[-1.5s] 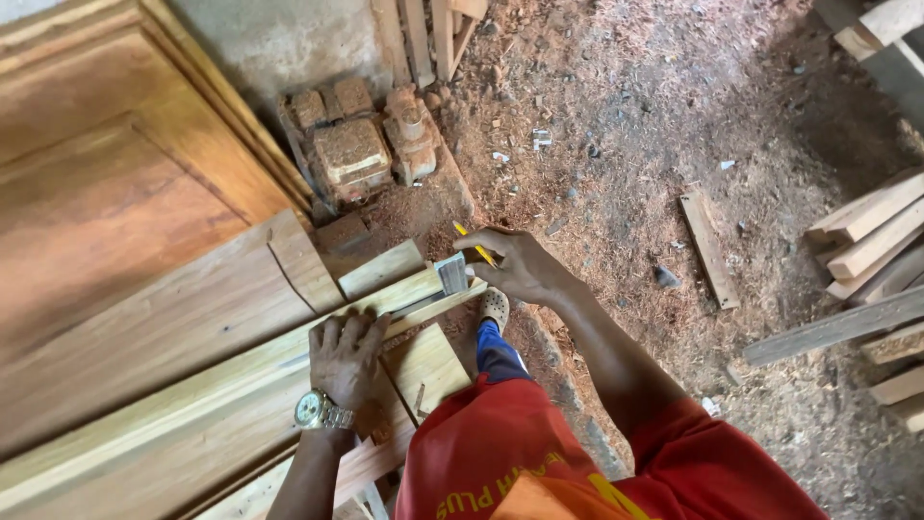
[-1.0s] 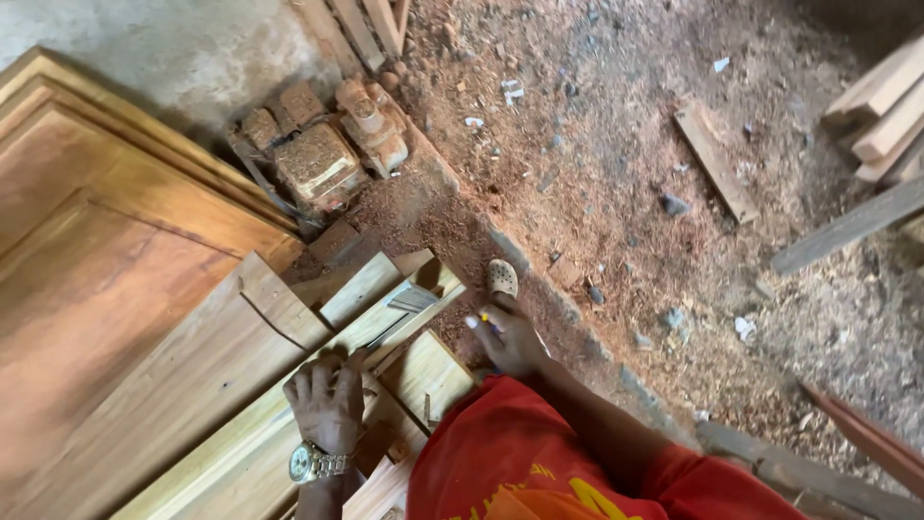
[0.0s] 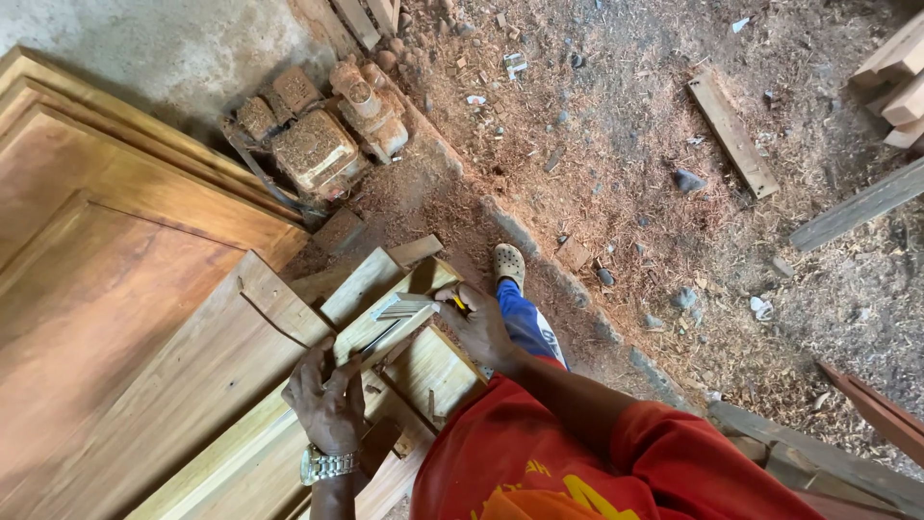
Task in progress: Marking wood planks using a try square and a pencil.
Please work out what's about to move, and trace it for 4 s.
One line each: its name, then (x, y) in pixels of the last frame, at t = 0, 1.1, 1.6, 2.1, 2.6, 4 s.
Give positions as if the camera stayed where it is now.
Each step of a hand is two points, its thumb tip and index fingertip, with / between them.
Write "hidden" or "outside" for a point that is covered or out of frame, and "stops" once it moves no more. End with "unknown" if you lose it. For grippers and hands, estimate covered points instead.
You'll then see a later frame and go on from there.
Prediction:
right hand: (435, 307)/(436, 299) (474, 298)/(462, 289) (458, 320)/(442, 298) (460, 321)/(443, 298) (459, 324)/(438, 300) (427, 313)/(421, 264)

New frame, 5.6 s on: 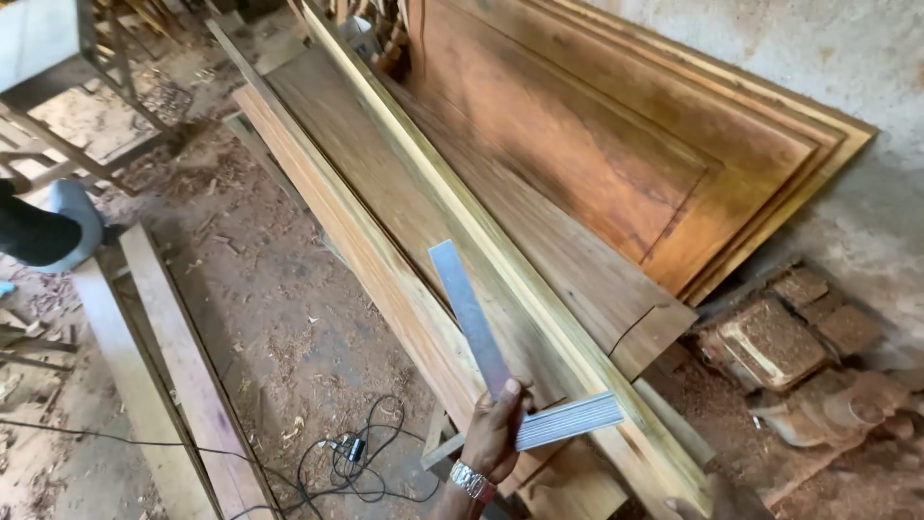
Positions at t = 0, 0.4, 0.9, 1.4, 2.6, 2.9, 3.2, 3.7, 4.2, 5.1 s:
metal try square: (494, 376) (460, 402) (393, 479) (641, 433) (734, 315) (671, 285) (580, 372) outside outside outside
yellow pencil: hidden hidden hidden (784, 480) (874, 350) (795, 293) (679, 323) hidden hidden outside
long wide yellowish plank: hidden (511, 233) (563, 287) outside stops
long narrow grooved plank: (354, 217) (354, 217) (354, 217) (354, 217) (394, 321) (395, 349) (372, 407) outside stops
left hand: (515, 386)/(527, 387) (490, 405)/(483, 405) (408, 470)/(429, 475) (666, 444)/(682, 469) (480, 430)/(428, 408) (521, 515)/(456, 495) outside outside outside outside

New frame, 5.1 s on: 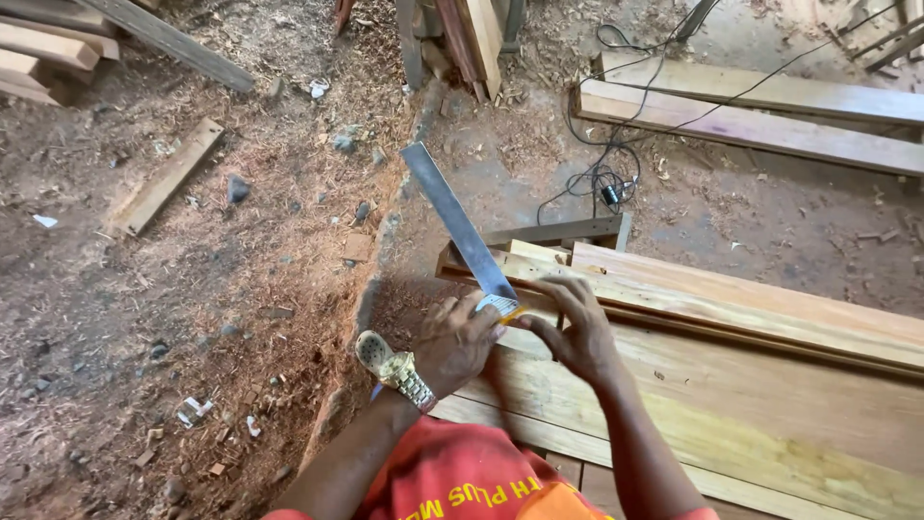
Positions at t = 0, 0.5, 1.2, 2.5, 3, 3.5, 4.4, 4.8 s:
metal try square: (478, 257) (489, 193) (481, 178) (479, 173) (480, 170) (481, 173) stops
yellow pencil: (511, 315) (509, 227) (476, 229) (485, 239) (477, 237) (468, 234) (426, 228) (434, 229)
left hand: (500, 327)/(495, 312) (497, 243)/(487, 233) (475, 244)/(462, 247) (482, 253)/(465, 251) (472, 252)/(458, 250) (466, 247)/(460, 242) (443, 228)/(438, 225) (450, 230)/(444, 227)
right hand: (522, 321)/(527, 285) (518, 249)/(504, 211) (518, 240)/(502, 199) (516, 238)/(499, 194) (514, 239)/(499, 191) (513, 241)/(499, 195) (517, 242)/(499, 198) (516, 237)/(502, 180)

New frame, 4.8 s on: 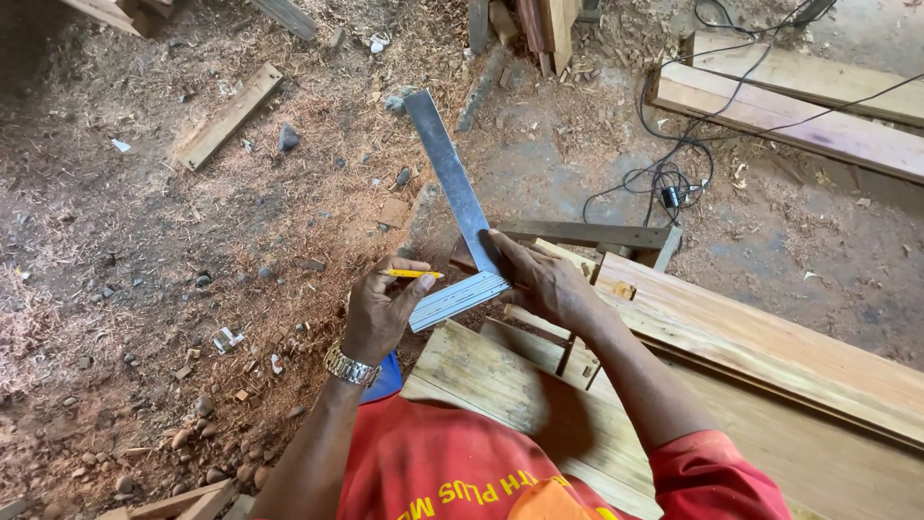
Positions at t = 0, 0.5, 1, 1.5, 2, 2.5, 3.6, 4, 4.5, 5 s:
yellow pencil: (411, 273) (431, 248) (427, 246) (394, 280) (409, 278) (410, 276) (409, 276) (404, 271) (408, 257) (422, 245)
left hand: (428, 279)/(424, 271) (445, 251)/(439, 243) (448, 246)/(435, 235) (409, 274)/(404, 276) (422, 277)/(413, 276) (425, 277)/(415, 276) (426, 276)/(417, 278) (423, 274)/(413, 276) (428, 260)/(421, 255) (441, 246)/(431, 241)
right hand: (499, 294)/(498, 230) (496, 299)/(479, 254) (493, 300)/(476, 256) (493, 301)/(479, 256) (493, 299)/(479, 254) (491, 300)/(479, 254) (491, 299)/(479, 255) stops

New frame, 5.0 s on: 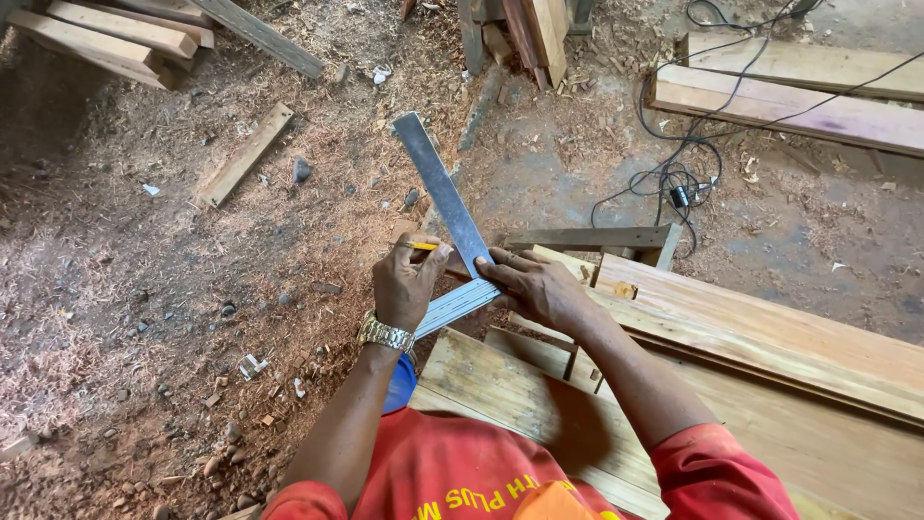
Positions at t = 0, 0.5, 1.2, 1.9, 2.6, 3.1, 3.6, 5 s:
metal try square: (465, 234) (462, 236) (462, 235) (457, 236) (458, 242) (459, 239) (456, 240) (346, 275)
yellow pencil: (424, 246) (423, 248) (426, 250) (423, 251) (426, 262) (432, 263) (447, 280) (304, 304)
left hand: (443, 246)/(434, 241) (440, 247)/(434, 241) (439, 250)/(435, 242) (438, 252)/(432, 242) (444, 263)/(435, 252) (445, 264)/(438, 252) (453, 285)/(447, 273) (331, 302)/(328, 296)
right hand: (493, 303)/(481, 260) (493, 303)/(478, 261) (492, 301)/(477, 260) (489, 303)/(473, 263) (490, 306)/(475, 265) (488, 306)/(475, 263) (488, 304)/(476, 262) outside/(498, 455)

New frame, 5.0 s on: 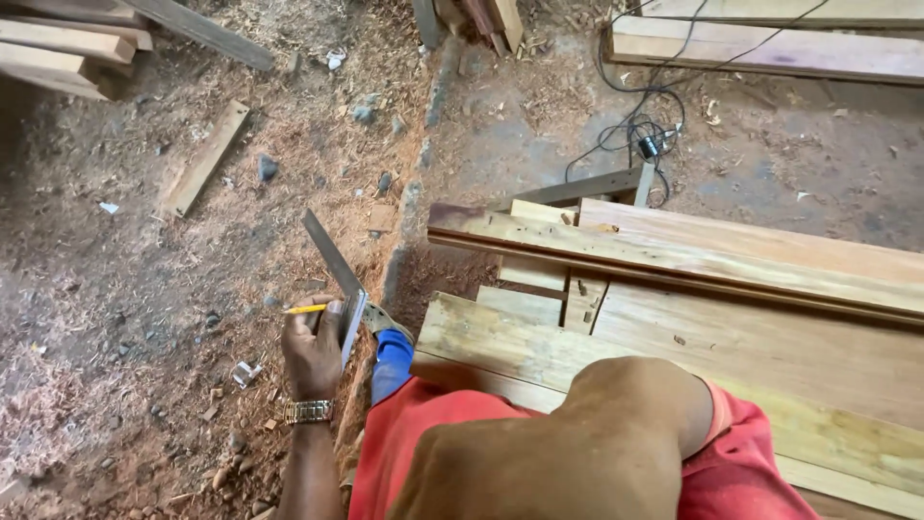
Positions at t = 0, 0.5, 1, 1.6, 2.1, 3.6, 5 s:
metal try square: (344, 274) (349, 280) (334, 256) (506, 141) (434, 145) (543, 205) (551, 189)
yellow pencil: (306, 309) (315, 315) (305, 308) (458, 262) (716, 183) hidden hidden
long narrow grooved plank: (765, 274) (765, 274) (765, 274) (765, 274) (765, 274) (819, 292) (782, 292)
left hand: (332, 303)/(330, 298) (340, 310)/(340, 305) (334, 298)/(330, 294) (486, 244)/(476, 215) (452, 232)/(424, 169) (553, 210)/(529, 218) (555, 208)/(548, 222)
right hand: (459, 516)/(513, 430) (491, 481)/(527, 413) (508, 378)/(520, 355) (469, 272)/(465, 233) (795, 170)/(764, 156) (609, 238)/(623, 241) (536, 199)/(542, 186)

